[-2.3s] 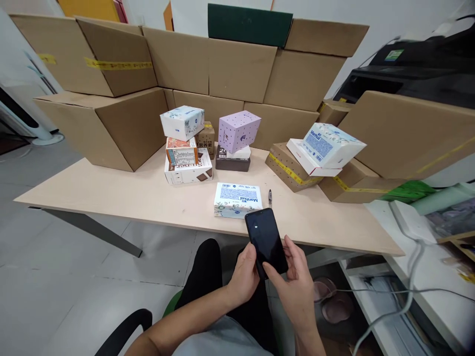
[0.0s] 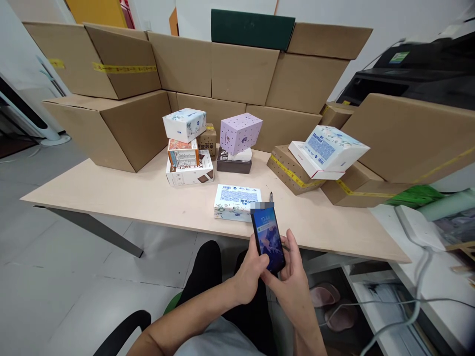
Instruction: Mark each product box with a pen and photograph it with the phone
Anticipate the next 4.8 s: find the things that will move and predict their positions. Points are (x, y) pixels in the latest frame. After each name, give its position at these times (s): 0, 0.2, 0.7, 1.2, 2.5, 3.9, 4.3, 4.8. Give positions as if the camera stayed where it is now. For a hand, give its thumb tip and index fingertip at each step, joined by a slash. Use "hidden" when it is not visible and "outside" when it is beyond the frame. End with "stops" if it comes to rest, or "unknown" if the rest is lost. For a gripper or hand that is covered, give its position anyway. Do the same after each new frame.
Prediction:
black smartphone: (268, 239) (280, 241) (322, 231) stops
white and blue tissue pack: (237, 202) (237, 202) (237, 202) (239, 200) (274, 171) stops
purple patterned box: (240, 133) (240, 133) (240, 133) (240, 133) (243, 129) (232, 196) (238, 197) (240, 199)
left hand: (266, 253)/(273, 229) (283, 270)/(285, 236) (221, 215)/(215, 195) (222, 210)/(223, 193) (240, 144)/(228, 118) (197, 200)/(203, 191) (205, 203)/(207, 196) (205, 201)/(208, 194)
right hand: (260, 261)/(287, 231) (272, 260)/(303, 233) (315, 241)/(343, 222) (271, 225)/(281, 195) (280, 197)/(278, 195) (261, 200)/(256, 193) (263, 207)/(257, 205) (264, 210)/(257, 205)

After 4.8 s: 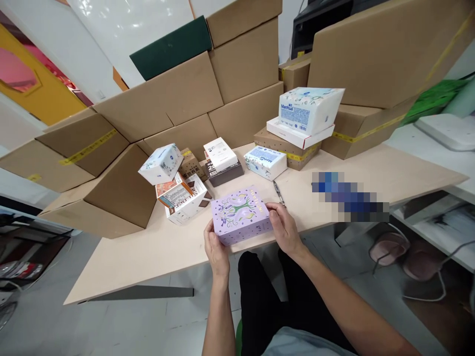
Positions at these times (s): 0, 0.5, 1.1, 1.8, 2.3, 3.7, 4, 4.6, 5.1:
purple patterned box: (240, 216) (238, 209) (240, 210) (240, 211) (233, 207) (233, 199) stops
black and clear pen: (278, 192) (278, 192) (278, 192) (278, 192) (278, 192) (291, 188) (302, 180) (277, 173) (266, 170)
left hand: (211, 232)/(213, 220) (217, 232)/(212, 220) (223, 236)/(216, 230) (229, 234)/(208, 208) (234, 221)/(212, 197) (248, 209)/(246, 196) (250, 206)/(247, 195) (252, 202)/(249, 194) (252, 202)/(249, 192)
right hand: (271, 211)/(264, 207) (269, 214)/(263, 203) (268, 218)/(265, 203) (262, 219)/(258, 206) (265, 214)/(262, 202) (293, 200)/(288, 186) (299, 173)/(295, 178) (257, 172)/(252, 178) (250, 172)/(251, 181)

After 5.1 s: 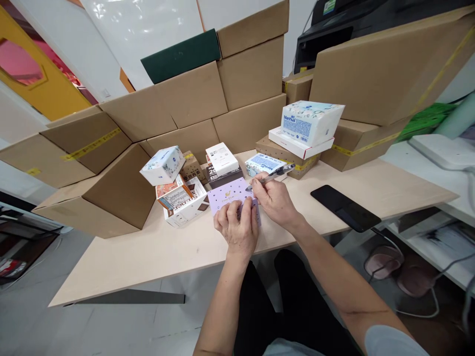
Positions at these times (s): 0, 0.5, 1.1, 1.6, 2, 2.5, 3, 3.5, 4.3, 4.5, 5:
black smartphone: (344, 208) (344, 208) (344, 208) (344, 208) (340, 210) (304, 252) (262, 235) (241, 226) (244, 215) (246, 216) (273, 219)
black and clear pen: (270, 178) (273, 178) (284, 206) stops
left hand: (252, 208)/(250, 198) (252, 209)/(249, 198) (248, 213)/(249, 198) (249, 207)/(249, 190) (298, 254)/(303, 244) (292, 251)/(303, 242) (244, 232)/(256, 216) (248, 225)/(234, 208) (252, 216)/(238, 203) (253, 218)/(239, 204) (246, 224)/(258, 206)
right hand: (253, 179)/(253, 188) (253, 178)/(253, 188) (287, 201)/(277, 198) (308, 207)/(317, 189) (339, 222)/(352, 200) (310, 267)/(314, 231) (284, 238)/(279, 213) (264, 232)/(258, 208) (261, 226)/(257, 202) (263, 228)/(259, 204) (269, 245)/(285, 208)

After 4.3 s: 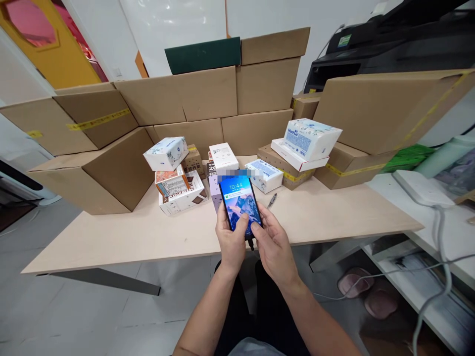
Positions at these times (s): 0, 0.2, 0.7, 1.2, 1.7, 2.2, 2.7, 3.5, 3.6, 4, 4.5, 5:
black smartphone: (240, 206) (242, 207) (264, 216) (291, 230) (320, 218) (324, 221) stops
purple patterned box: (215, 188) (215, 188) (215, 188) (215, 188) (215, 188) (232, 199) (247, 183) (270, 158) stops
white power bank box: (223, 157) (223, 157) (223, 157) (223, 157) (223, 157) (223, 157) (223, 157) (223, 157) (222, 157) (223, 170) (229, 224) (228, 221)
left hand: (245, 211)/(234, 198) (246, 213)/(235, 199) (239, 218)/(252, 205) (273, 229)/(286, 215) (227, 212)/(202, 191) (228, 209)/(218, 184) (228, 209)/(222, 194) (224, 223)/(222, 214) (223, 222)/(222, 215) (217, 218)/(213, 212) (204, 218)/(199, 210) (200, 223)/(194, 213)
right hand: (253, 221)/(252, 200) (254, 223)/(253, 202) (256, 241)/(276, 210) (285, 246)/(294, 223) (321, 228)/(337, 210) (286, 226)/(291, 206) (261, 200)/(275, 174) (220, 173)/(230, 159) (213, 170)/(226, 157) (225, 185)/(236, 166) (251, 251)/(251, 220) (255, 232)/(254, 216)

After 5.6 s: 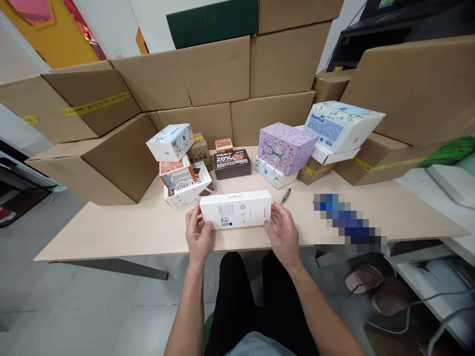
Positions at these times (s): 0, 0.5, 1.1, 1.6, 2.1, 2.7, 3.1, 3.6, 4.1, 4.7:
black and clear pen: (284, 199) (284, 199) (284, 199) (284, 199) (284, 199) (284, 199) (284, 199) (283, 203) (293, 197) (270, 200)
white power bank box: (236, 210) (237, 210) (235, 219) (234, 216) (234, 213) (234, 217) (237, 217) (242, 217) (244, 218) (252, 218)
left hand: (209, 221)/(199, 202) (201, 224)/(199, 213) (204, 228)/(204, 227) (204, 222)/(200, 213) (206, 225)/(195, 213) (203, 223)/(196, 208) (204, 217)/(203, 206) (206, 219)/(213, 212) (206, 219)/(218, 218) (230, 217)/(240, 217)
right hand: (266, 222)/(273, 203) (267, 224)/(273, 205) (266, 221)/(267, 220) (266, 222)/(266, 212) (268, 224)/(271, 212) (268, 225)/(272, 209) (268, 220)/(269, 208) (287, 206)/(278, 197) (294, 200)/(291, 199) (254, 201)/(256, 202)

